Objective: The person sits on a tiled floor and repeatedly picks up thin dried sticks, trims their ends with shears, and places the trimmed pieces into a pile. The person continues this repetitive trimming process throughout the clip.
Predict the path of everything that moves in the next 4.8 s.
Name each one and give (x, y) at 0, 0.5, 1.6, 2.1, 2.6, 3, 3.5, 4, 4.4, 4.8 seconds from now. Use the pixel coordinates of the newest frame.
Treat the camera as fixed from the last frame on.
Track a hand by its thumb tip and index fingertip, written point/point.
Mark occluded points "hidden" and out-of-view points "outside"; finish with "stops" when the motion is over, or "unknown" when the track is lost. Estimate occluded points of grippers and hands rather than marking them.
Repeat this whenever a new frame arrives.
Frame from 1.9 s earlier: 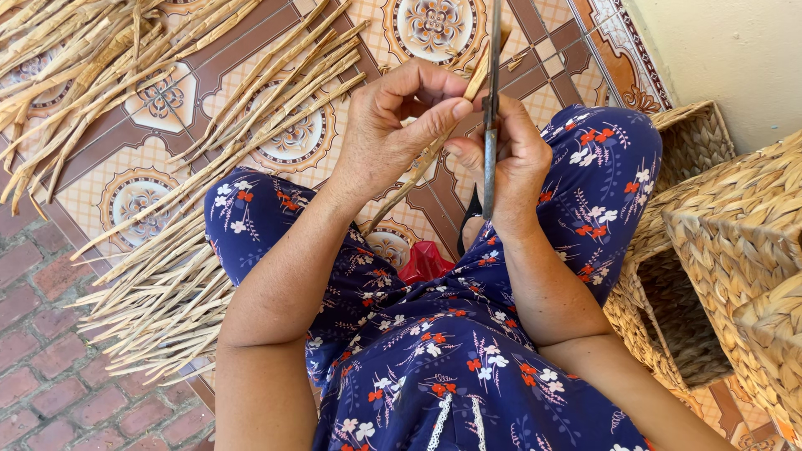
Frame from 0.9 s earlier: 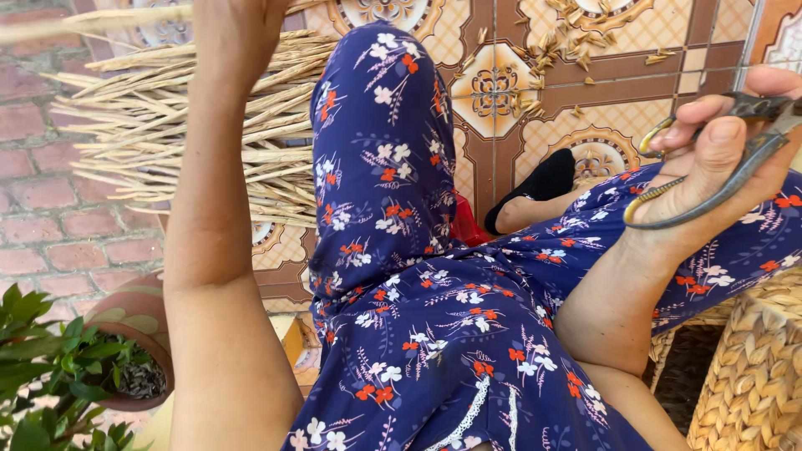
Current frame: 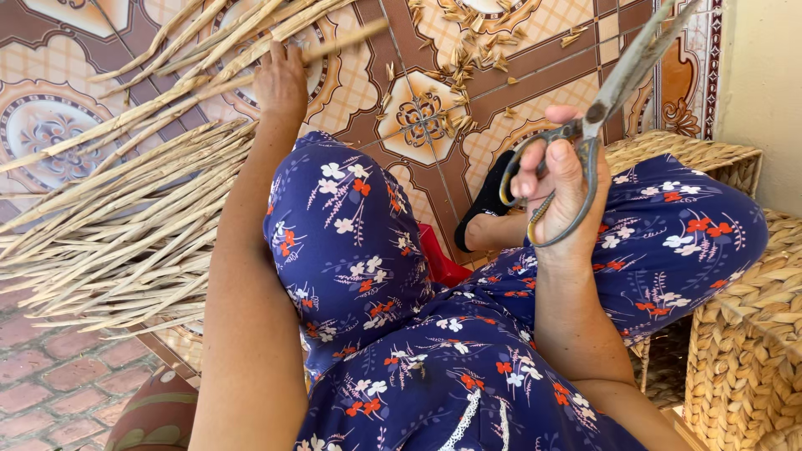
metal shears: (591, 119) (613, 125) (604, 188) (570, 212) (563, 213) (558, 212) (559, 213) (556, 211) (554, 194) (645, 183)
thin dried stick: (257, 78) (334, 39) (515, 251) (536, 248) (537, 264) (537, 260) (539, 257) (532, 255) (525, 249) (332, 139)
left hand: (300, 67)/(293, 49) (351, 42)/(345, 32) (568, 223)/(578, 205) (552, 204)/(555, 176) (559, 217)/(553, 197) (558, 213)/(553, 196) (556, 213)/(552, 198) (554, 211)/(549, 191) (551, 191)/(547, 175) (212, 107)/(223, 133)
right hand: (561, 145)/(557, 114) (547, 154)/(575, 109) (521, 219)/(581, 170) (499, 258)/(575, 179) (493, 251)/(572, 185) (488, 246)/(565, 186) (487, 248)/(563, 188) (488, 250)/(554, 188) (492, 232)/(543, 173) (576, 204)/(600, 170)

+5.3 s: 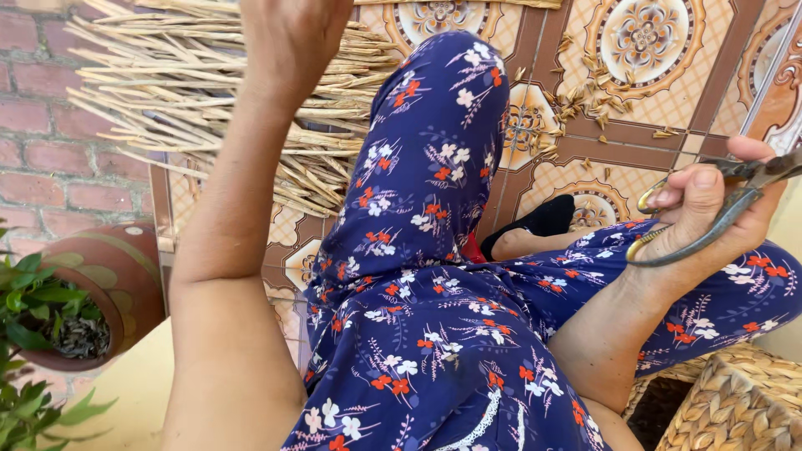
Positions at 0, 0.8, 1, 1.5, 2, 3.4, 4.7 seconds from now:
metal shears: (756, 173) (693, 108) (695, 107) (786, 144) outside (673, 156) (672, 155)
thin dried stick: hidden outside (398, 14) outside (689, 182) (650, 155) (638, 158)
right hand: (705, 168)/(730, 154) (653, 129)/(673, 111) (658, 129)/(671, 110) (696, 149)/(766, 126) (753, 166)/outside (596, 171)/(696, 141) (595, 166)/(698, 148)

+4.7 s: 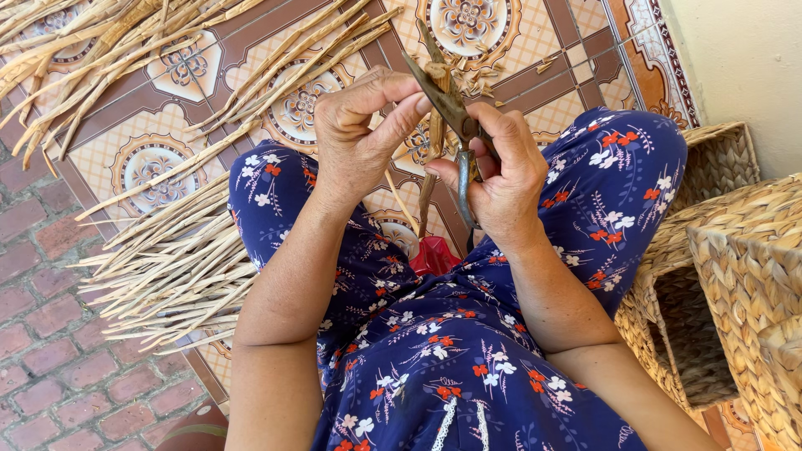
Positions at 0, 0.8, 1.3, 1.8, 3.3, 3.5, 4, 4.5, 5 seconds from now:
metal shears: (464, 123) (486, 120) (529, 93) (523, 96) (512, 69) (557, 51) (543, 94) (526, 100) (493, 107)
thin dried stick: (435, 144) (430, 143) (230, 186) (97, 214) hidden hidden hidden hidden hidden
thin dried stick: hidden hidden hidden hidden (338, 59) (404, 80) (490, 133) (453, 131) (419, 120)
left hand: (427, 104)/(425, 87) (422, 88)/(423, 69) unknown
right hand: (425, 164)/(471, 109) (440, 153)/(473, 101) (485, 121)/(513, 96) (482, 123)/(506, 99) (469, 105)/(495, 68) (490, 94)/(528, 48) (483, 125)/(533, 74) (470, 141)/(507, 85) (447, 158)/(486, 87)

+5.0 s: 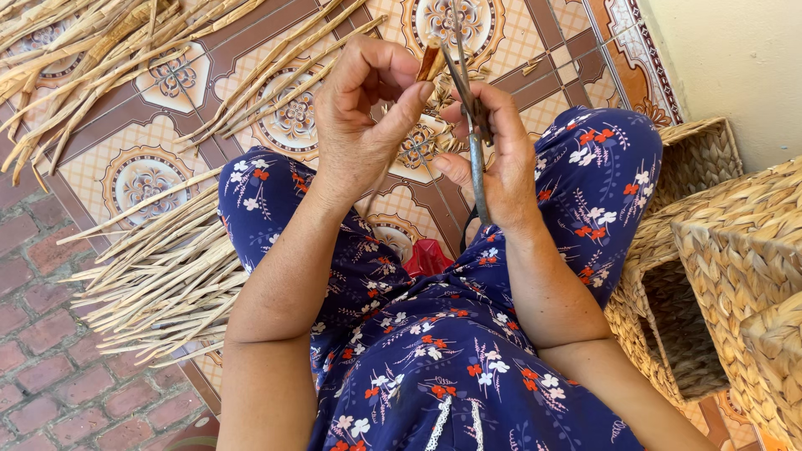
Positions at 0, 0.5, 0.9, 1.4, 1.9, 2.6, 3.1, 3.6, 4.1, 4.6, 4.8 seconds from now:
metal shears: (474, 110) (486, 115) (481, 113) (484, 112) (464, 119) (465, 120) (463, 123) (460, 121) (502, 101) (518, 98) (516, 98)
thin dried stick: (401, 125) (375, 99) (376, 92) (380, 100) (422, 105) (442, 135) (441, 138) (436, 142) (277, 70) (38, 209) hidden
left hand: (426, 86)/(410, 73) (423, 90)/(420, 61) (415, 87)/(413, 61) (423, 96)/(413, 48) (430, 102)/(426, 78) (442, 115)/(437, 94) (438, 115)/(432, 102) (435, 111)/(431, 95) (230, 56)/(215, 47) (144, 170)/(146, 165) (228, 186)/(227, 178)
right hand: (431, 161)/(466, 91) (451, 159)/(475, 103) (444, 167)/(477, 99) (449, 151)/(473, 103) (424, 172)/(464, 105) (420, 165)/(467, 98) (417, 166)/(468, 102) (423, 161)/(463, 111) (462, 129)/(480, 93) (479, 130)/(495, 108) (479, 128)/(495, 103)

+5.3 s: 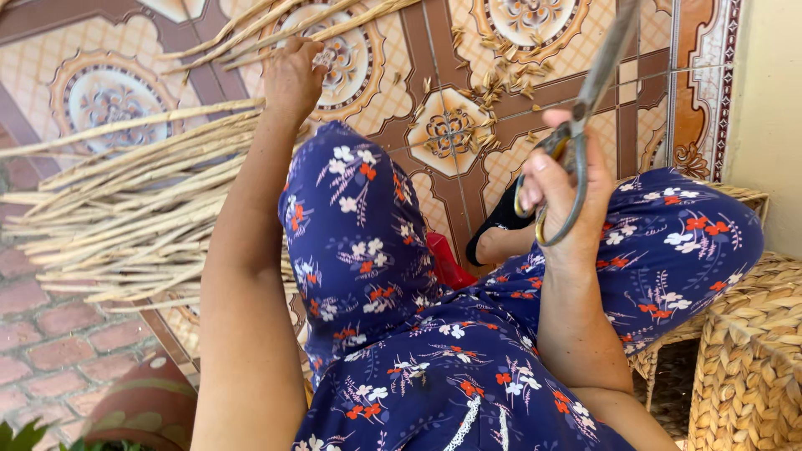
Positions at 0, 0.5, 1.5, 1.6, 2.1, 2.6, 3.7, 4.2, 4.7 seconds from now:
metal shears: (579, 119) (558, 101) (669, 183) (649, 181) (616, 184) (582, 191) (559, 189) (641, 192) (671, 185)
thin dried stick: (313, 41) (330, 55) (613, 207) (621, 219) (577, 204) (558, 218) (551, 213) (263, 202) (75, 194)
left hand: (323, 68)/(321, 47) (336, 48)/(326, 44) (620, 206)/(635, 174) (653, 211)/(667, 174) (577, 164)/(583, 133) (566, 177)/(573, 150) (556, 165)/(550, 151) unknown
right hand: (536, 157)/(554, 118) (526, 140)/(540, 104) (582, 205)/(667, 163) (565, 209)/(651, 162) (545, 223)/(606, 162) (510, 239)/(594, 171) (505, 224)/(578, 180) (584, 200)/(626, 171) (613, 209)/(640, 169)

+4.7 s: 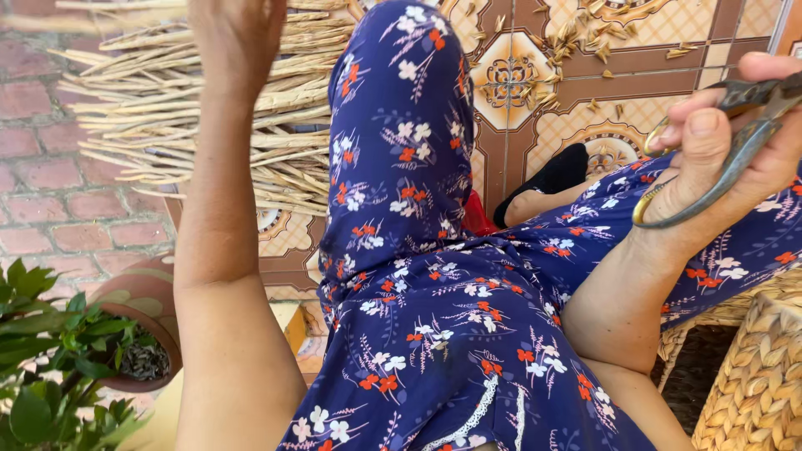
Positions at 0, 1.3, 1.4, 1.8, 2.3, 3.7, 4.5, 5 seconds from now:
metal shears: (779, 95) (678, 34) (715, 31) outside (731, 68) (673, 79) (670, 77) (665, 74)
left hand: (288, 17)/(286, 17) outside outside (527, 56)/(543, 36) (735, 61)/(743, 28) (673, 37)/(684, 12) (661, 25)/outside (665, 30)/outside
right hand: (701, 117)/(741, 84) (614, 63)/(657, 29) (638, 59)/(690, 23) (723, 75)/(793, 34) (646, 85)/(730, 37) (578, 117)/(707, 56) (577, 119)/(702, 55) (576, 114)/(700, 50)

